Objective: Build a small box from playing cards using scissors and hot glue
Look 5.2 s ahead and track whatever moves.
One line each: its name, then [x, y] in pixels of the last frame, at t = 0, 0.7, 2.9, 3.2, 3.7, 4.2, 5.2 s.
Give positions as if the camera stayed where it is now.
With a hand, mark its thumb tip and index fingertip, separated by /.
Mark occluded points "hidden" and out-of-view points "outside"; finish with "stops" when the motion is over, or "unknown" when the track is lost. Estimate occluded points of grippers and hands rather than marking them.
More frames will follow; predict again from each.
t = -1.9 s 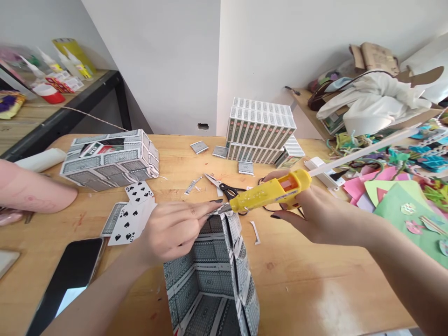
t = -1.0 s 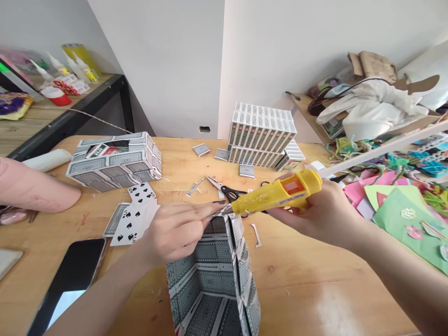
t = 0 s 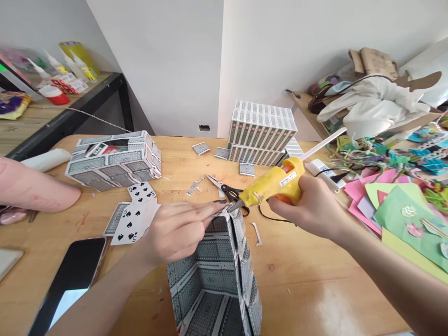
open playing-card box: [214, 278] [217, 278] [212, 276] [212, 275] [210, 273] [211, 271] [212, 267]
yellow hot glue gun: [277, 183] [270, 178] [282, 196] [281, 196] [280, 194] [283, 196] [283, 198]
left hand: [208, 221]/[206, 237] [216, 224]/[218, 235] [209, 220]/[204, 238] [209, 220]/[209, 233] [208, 217]/[202, 236] [209, 216]/[203, 236] [207, 214]/[203, 232]
right hand: [272, 199]/[294, 205] [272, 193]/[297, 193] [284, 205]/[279, 209] [271, 205]/[291, 222] [273, 201]/[284, 214] [273, 201]/[276, 206] [266, 207]/[267, 203]

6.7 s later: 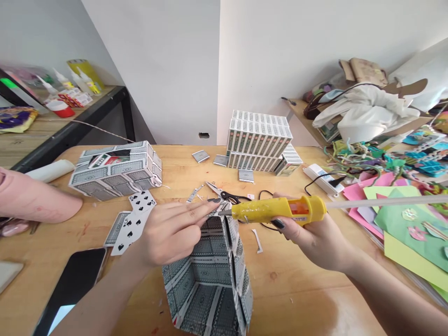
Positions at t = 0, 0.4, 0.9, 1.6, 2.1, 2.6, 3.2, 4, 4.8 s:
yellow hot glue gun: [283, 210] [284, 214] [285, 213] [284, 204] [278, 196] [281, 192] [279, 209] [282, 211] [282, 212]
left hand: [206, 219]/[200, 236] [204, 219]/[197, 237] [205, 219]/[201, 234] [207, 220]/[204, 236] [210, 222]/[212, 236] [210, 222]/[203, 237] [205, 220]/[194, 240] [204, 221]/[211, 230] [204, 220]/[207, 233]
right hand: [272, 219]/[274, 229] [269, 225]/[265, 230] [269, 222]/[280, 237] [273, 200]/[272, 224] [260, 184]/[272, 215] [266, 193]/[270, 216] [265, 214]/[274, 236] [270, 218]/[271, 240] [269, 220]/[274, 244]

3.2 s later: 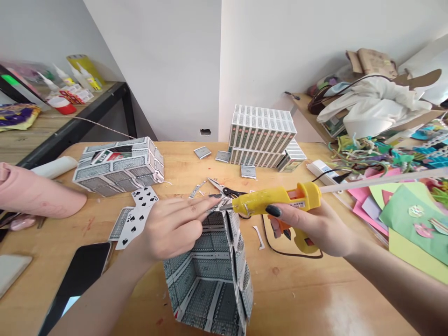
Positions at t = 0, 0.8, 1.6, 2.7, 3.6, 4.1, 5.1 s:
open playing-card box: [209, 269] [210, 268] [210, 267] [211, 267] [202, 262] [206, 263] [210, 261]
yellow hot glue gun: [283, 203] [287, 206] [286, 207] [285, 204] [293, 199] [294, 202] [296, 205]
left hand: [207, 215]/[196, 235] [206, 216]/[213, 225] [206, 215]/[209, 228] [208, 215]/[218, 225] [187, 204]/[194, 216] [189, 205]/[193, 206] [192, 207]/[202, 202]
right hand: [268, 209]/[277, 231] [273, 213]/[274, 235] [273, 215]/[277, 239] [275, 204]/[276, 222] [283, 207]/[282, 207] unknown

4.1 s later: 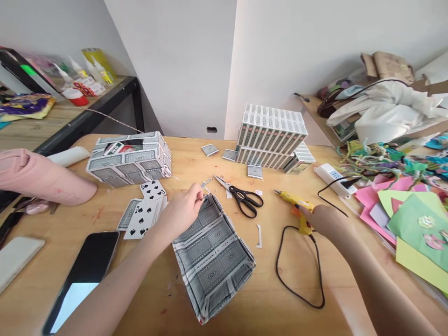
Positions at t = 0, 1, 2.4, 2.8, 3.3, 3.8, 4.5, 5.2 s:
open playing-card box: [211, 258] [215, 256] [225, 234] [225, 232] [243, 216] [242, 218] [238, 197] [237, 195]
left hand: [196, 200]/[201, 202] [199, 202]/[209, 198] [202, 197]/[211, 197] [184, 216]/[190, 200] [191, 207]/[190, 172] [197, 221]/[186, 169] [186, 181]/[204, 177] [184, 179]/[201, 176]

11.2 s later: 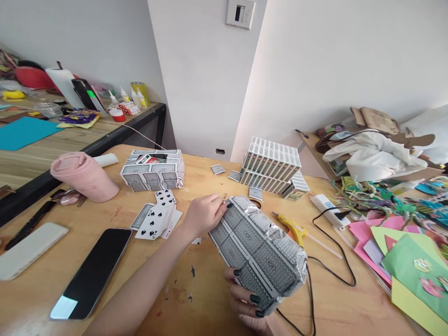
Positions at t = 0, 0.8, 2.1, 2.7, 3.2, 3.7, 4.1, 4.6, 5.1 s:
open playing-card box: [258, 252] [252, 252] hidden [206, 246] [209, 249] [210, 251] [208, 252] [206, 242] [216, 236]
yellow hot glue gun: [294, 230] [294, 230] [294, 230] [294, 230] [294, 230] [302, 230] [301, 223] [300, 209] [285, 197]
left hand: [227, 204]/[222, 213] [212, 185]/[218, 193] [182, 204]/[179, 186] [195, 206]/[200, 195] [205, 212]/[209, 202] [203, 221]/[203, 204] [198, 220]/[203, 208] [210, 208]/[222, 199] [219, 198]/[227, 199]

